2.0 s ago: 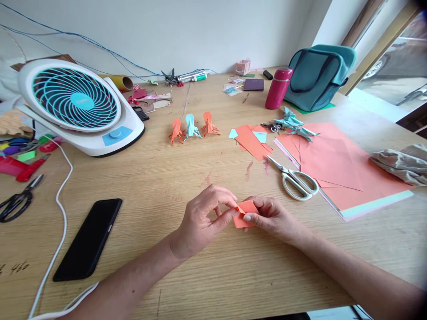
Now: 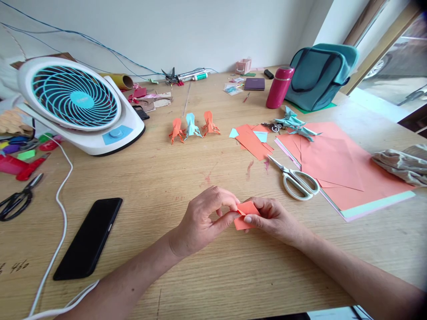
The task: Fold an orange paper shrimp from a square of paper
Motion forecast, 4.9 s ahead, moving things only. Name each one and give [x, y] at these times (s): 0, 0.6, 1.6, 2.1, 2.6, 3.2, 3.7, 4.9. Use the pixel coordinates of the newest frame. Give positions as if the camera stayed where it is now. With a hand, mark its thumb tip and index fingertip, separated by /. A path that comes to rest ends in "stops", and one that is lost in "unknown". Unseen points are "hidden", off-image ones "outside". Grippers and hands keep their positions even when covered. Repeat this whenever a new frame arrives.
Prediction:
small folded orange paper: [246, 215] [245, 215] [244, 205] [241, 209] stops
left hand: [239, 212]/[235, 216] [239, 212]/[238, 212] [233, 203]/[231, 209] [234, 203]/[232, 211] [234, 205]/[235, 211] [236, 208]/[231, 213] [236, 208]/[231, 215] [237, 210]/[233, 192]
right hand: [243, 219]/[244, 224] [244, 217]/[246, 225] [243, 212]/[245, 212] [243, 216]/[245, 221] [242, 219]/[244, 222] [242, 218]/[247, 221] stops

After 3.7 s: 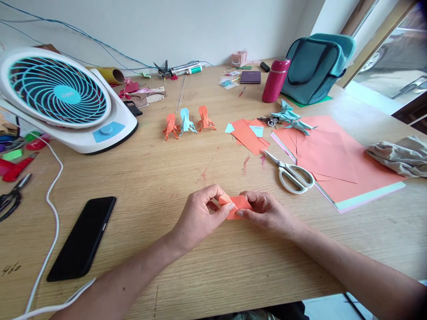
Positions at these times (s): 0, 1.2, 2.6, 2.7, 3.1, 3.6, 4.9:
left hand: [232, 204]/[227, 211] [233, 205]/[229, 188] [232, 203]/[232, 208] [233, 210]/[232, 212] [229, 212]/[232, 209] [230, 212]/[234, 215] [226, 226]/[235, 219]
right hand: [236, 217]/[241, 216] [233, 210]/[243, 215] [246, 210]/[254, 217] [245, 212]/[244, 212] [244, 211]/[240, 215] [244, 210]/[241, 216] [251, 218]/[243, 223]

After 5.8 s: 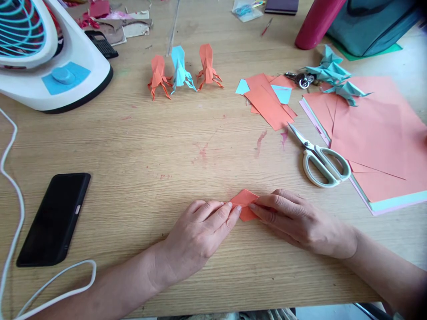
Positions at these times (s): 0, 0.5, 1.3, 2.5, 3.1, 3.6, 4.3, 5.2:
small folded orange paper: [245, 204] [244, 204] [243, 205] [242, 205] [238, 202] [235, 202] [231, 204] [231, 204]
left hand: [225, 224]/[240, 210] [231, 224]/[243, 209] [220, 218]/[236, 208] [229, 209]/[233, 210] [229, 206]/[230, 210] [225, 204]/[226, 211] [222, 202]/[221, 210] [221, 204]/[220, 212]
right hand: [270, 219]/[248, 211] [265, 219]/[250, 211] [261, 218]/[249, 212] [257, 214]/[241, 209] [241, 207]/[240, 211] [239, 205]/[239, 210] [240, 205]/[241, 211] [239, 203]/[243, 210]

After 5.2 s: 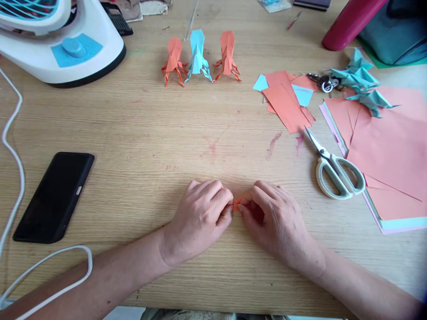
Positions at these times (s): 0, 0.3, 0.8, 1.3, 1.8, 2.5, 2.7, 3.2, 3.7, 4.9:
small folded orange paper: [237, 204] [237, 204] [245, 207] stops
left hand: [227, 203]/[225, 211] [222, 219]/[235, 209] [222, 217]/[235, 208] [220, 219]/[234, 207] [217, 222]/[238, 205] [216, 220]/[237, 205] [217, 220]/[237, 206] [215, 220]/[236, 206] [217, 216]/[234, 207] [232, 198]/[232, 202]
right hand: [245, 204]/[248, 211] [244, 204]/[248, 211] [255, 205]/[251, 211] [260, 222]/[243, 211] [259, 220]/[241, 213] [266, 225]/[249, 216] [265, 224]/[248, 213] [261, 221]/[246, 212] [262, 220]/[248, 213] [261, 217]/[244, 209]

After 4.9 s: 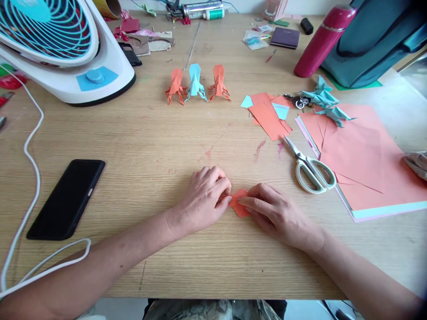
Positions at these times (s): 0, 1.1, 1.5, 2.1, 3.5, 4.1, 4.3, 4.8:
small folded orange paper: [240, 203] [249, 214] [257, 217] [247, 216] [227, 218] [233, 219] [233, 220] [234, 217]
left hand: [226, 196]/[225, 198] [239, 204]/[235, 206] [254, 200]/[250, 193] [253, 197]/[238, 207] [233, 214]/[238, 209] [231, 216]/[228, 218] [229, 214]/[230, 222] [232, 219]/[231, 225]
right hand: [250, 209]/[236, 204] [246, 210]/[243, 208] [250, 211]/[262, 215] [243, 210]/[253, 217] [250, 205]/[245, 196] [247, 210]/[239, 215] [248, 210]/[244, 218] [252, 216]/[246, 224]

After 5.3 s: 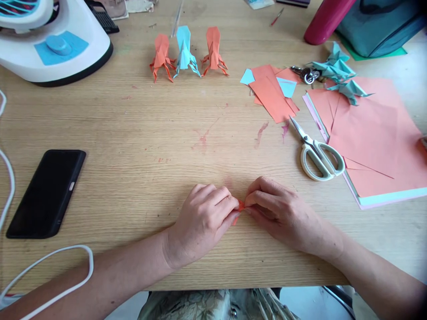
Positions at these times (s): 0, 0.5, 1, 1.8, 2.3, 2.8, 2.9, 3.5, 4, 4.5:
left hand: [237, 209]/[233, 214] [236, 207]/[234, 212] [231, 204]/[229, 212] [233, 204]/[230, 212] [232, 204]/[229, 211] [232, 202]/[230, 210] [232, 202]/[230, 210] [232, 204]/[235, 211] [225, 204]/[236, 210] [227, 204]/[236, 211]
right hand: [251, 205]/[245, 212] [251, 203]/[247, 210] [252, 203]/[250, 210] [250, 202]/[249, 209] [250, 200]/[250, 206] [264, 220]/[242, 209] [262, 220]/[240, 207] [262, 222]/[242, 211] stops

